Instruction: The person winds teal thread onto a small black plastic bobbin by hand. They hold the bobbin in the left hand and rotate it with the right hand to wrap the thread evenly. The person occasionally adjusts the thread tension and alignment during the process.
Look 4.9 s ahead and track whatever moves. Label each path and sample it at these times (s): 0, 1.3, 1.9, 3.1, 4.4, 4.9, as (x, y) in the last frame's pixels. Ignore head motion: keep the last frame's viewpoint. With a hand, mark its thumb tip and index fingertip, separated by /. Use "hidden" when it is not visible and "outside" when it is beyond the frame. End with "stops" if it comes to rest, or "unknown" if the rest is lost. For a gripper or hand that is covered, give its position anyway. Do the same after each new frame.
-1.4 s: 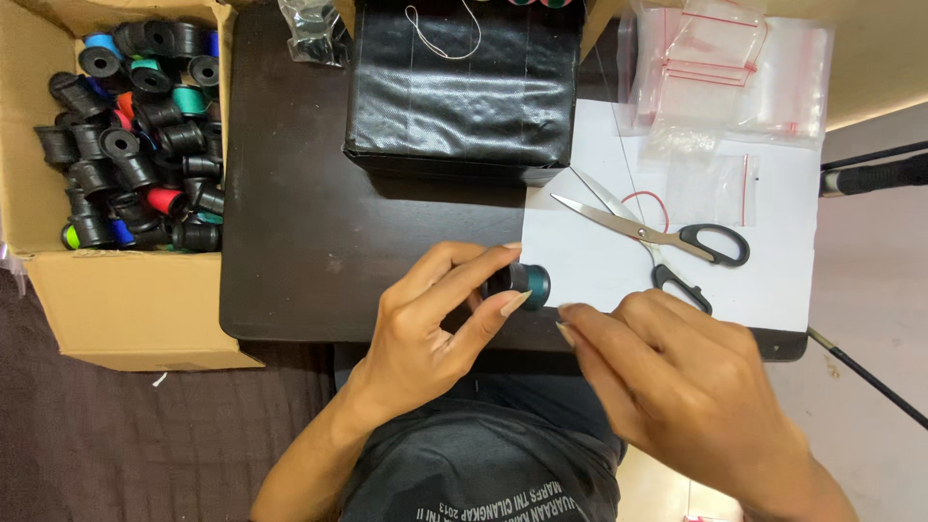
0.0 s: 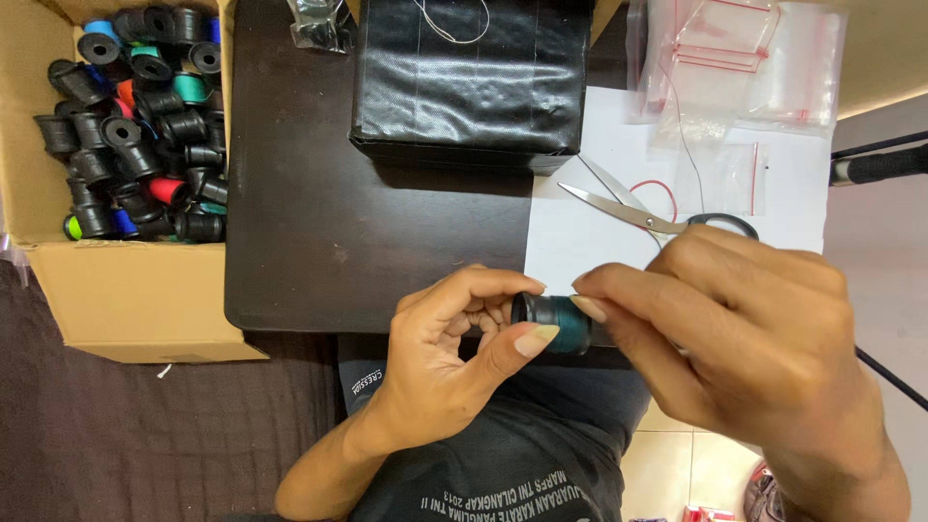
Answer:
black bobbin with teal thread: (554, 325) (557, 336) (533, 294) (544, 306) (560, 331) (566, 338)
left hand: (544, 333)/(538, 294) (544, 355)/(542, 307) (514, 309)/(509, 271) (524, 316)/(521, 284) (546, 346)/(539, 299) (546, 353)/(548, 306)
right hand: (593, 280)/(597, 291) (583, 254)/(577, 272) (551, 345)/(539, 333) (610, 359)/(600, 359) (593, 275)/(591, 291) (573, 254)/(565, 269)

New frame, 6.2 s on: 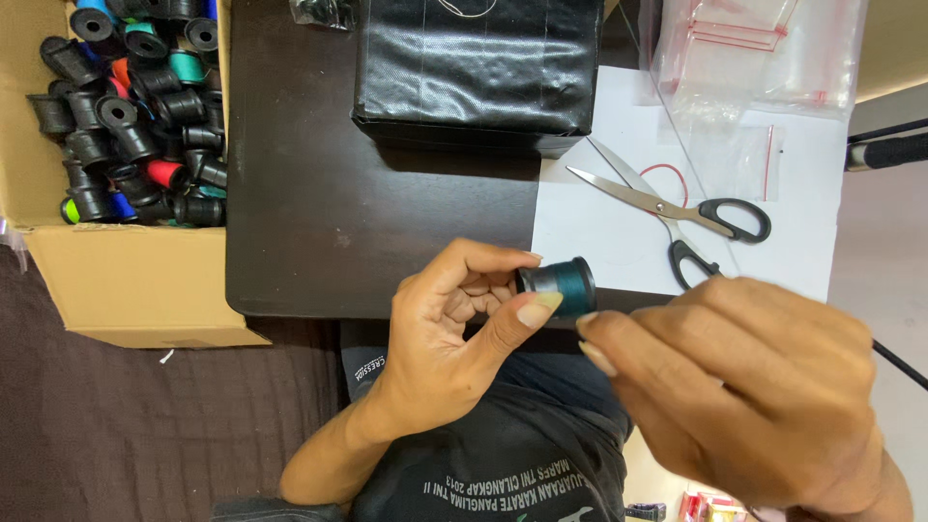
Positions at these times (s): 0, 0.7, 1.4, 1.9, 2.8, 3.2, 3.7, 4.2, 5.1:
black bobbin with teal thread: (557, 289) (577, 328) (552, 272) (554, 291) (570, 320) (578, 331) (566, 301) (543, 267) (555, 326)
left hand: (542, 305)/(534, 270) (558, 348)/(554, 290) (534, 296)/(528, 245) (542, 311)/(534, 251) (553, 344)/(552, 279) (555, 360)/(558, 294) (542, 344)/(542, 263) (526, 302)/(517, 236) (526, 355)/(533, 284)
right hand: (596, 343)/(593, 330) (590, 244)/(585, 255) (546, 313)/(550, 319) (604, 356)/(598, 355) (610, 243)/(607, 276) (595, 239)/(592, 258) (575, 283)/(557, 290) (545, 349)/(539, 329) (596, 269)/(597, 284)

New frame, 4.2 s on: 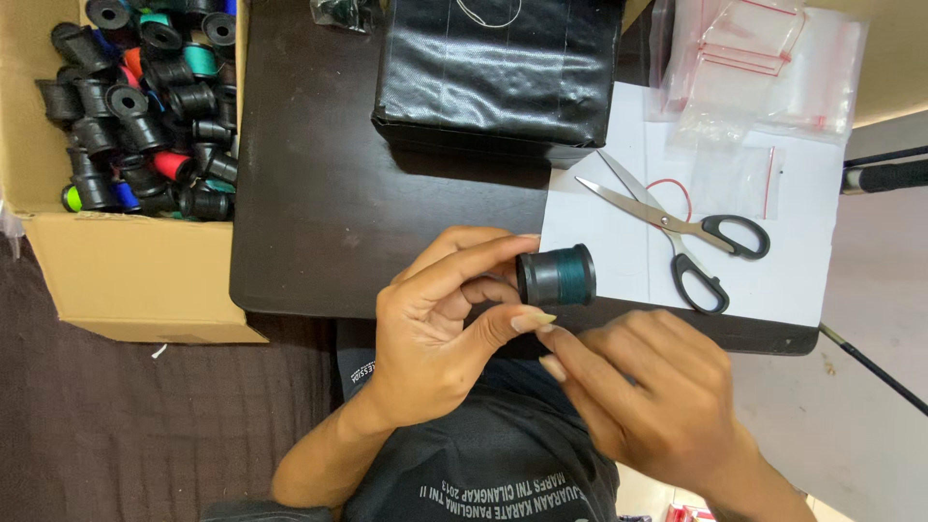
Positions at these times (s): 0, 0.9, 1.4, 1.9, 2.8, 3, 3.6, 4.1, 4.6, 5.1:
black bobbin with teal thread: (555, 277) (567, 335) (571, 330) (539, 263) (545, 361) (546, 350) (568, 364) (551, 321) (547, 309) (556, 347)
left hand: (537, 311)/(530, 245) (537, 363)/(546, 292) (541, 357)/(554, 292) (519, 293)/(510, 228) (522, 390)/(525, 333) (529, 380)/(528, 319) (536, 384)/(544, 340) (528, 352)/(520, 294) (521, 337)/(518, 283) (533, 375)/(540, 320)
right hand: (552, 357)/(547, 338) (611, 281)/(610, 295) (587, 259)/(570, 277) (539, 335)/(533, 333) (580, 309)/(577, 330) (586, 327)/(585, 346) (589, 292)/(583, 310) (564, 305)/(541, 304) (569, 391)/(568, 379) (598, 348)/(597, 355)

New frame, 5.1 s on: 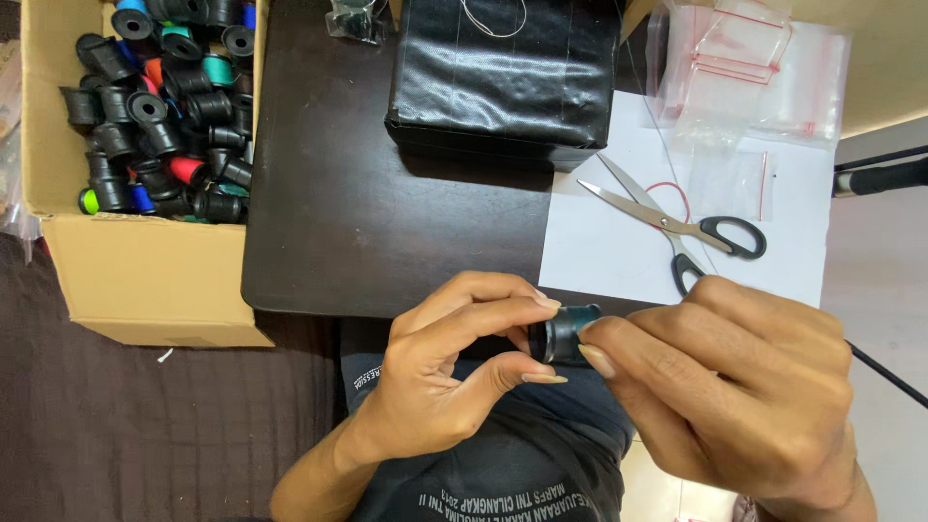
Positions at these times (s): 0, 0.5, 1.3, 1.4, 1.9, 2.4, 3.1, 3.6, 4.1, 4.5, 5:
black bobbin with teal thread: (566, 335) (560, 318) (571, 349) (563, 335) (547, 309) (559, 338) (568, 347) (544, 306) (555, 323) (541, 311) (554, 333)
left hand: (544, 362)/(550, 310) (539, 350)/(536, 292) (540, 378)/(543, 324) (535, 362)/(532, 309) (525, 339)/(519, 282) (534, 358)/(543, 320) (534, 366)/(542, 327) (520, 333)/(513, 284) (524, 348)/(532, 303) (517, 342)/(512, 289) (531, 361)/(533, 308)
right hand: (607, 332)/(605, 341) (610, 347)/(617, 357) (574, 265)/(561, 275) (559, 284)/(544, 287) (553, 375)/(553, 362) (599, 319)/(602, 328) (578, 278)/(566, 291) (541, 350)/(552, 360) (586, 375)/(588, 380) (589, 388)/(595, 399) (599, 334)/(602, 342)

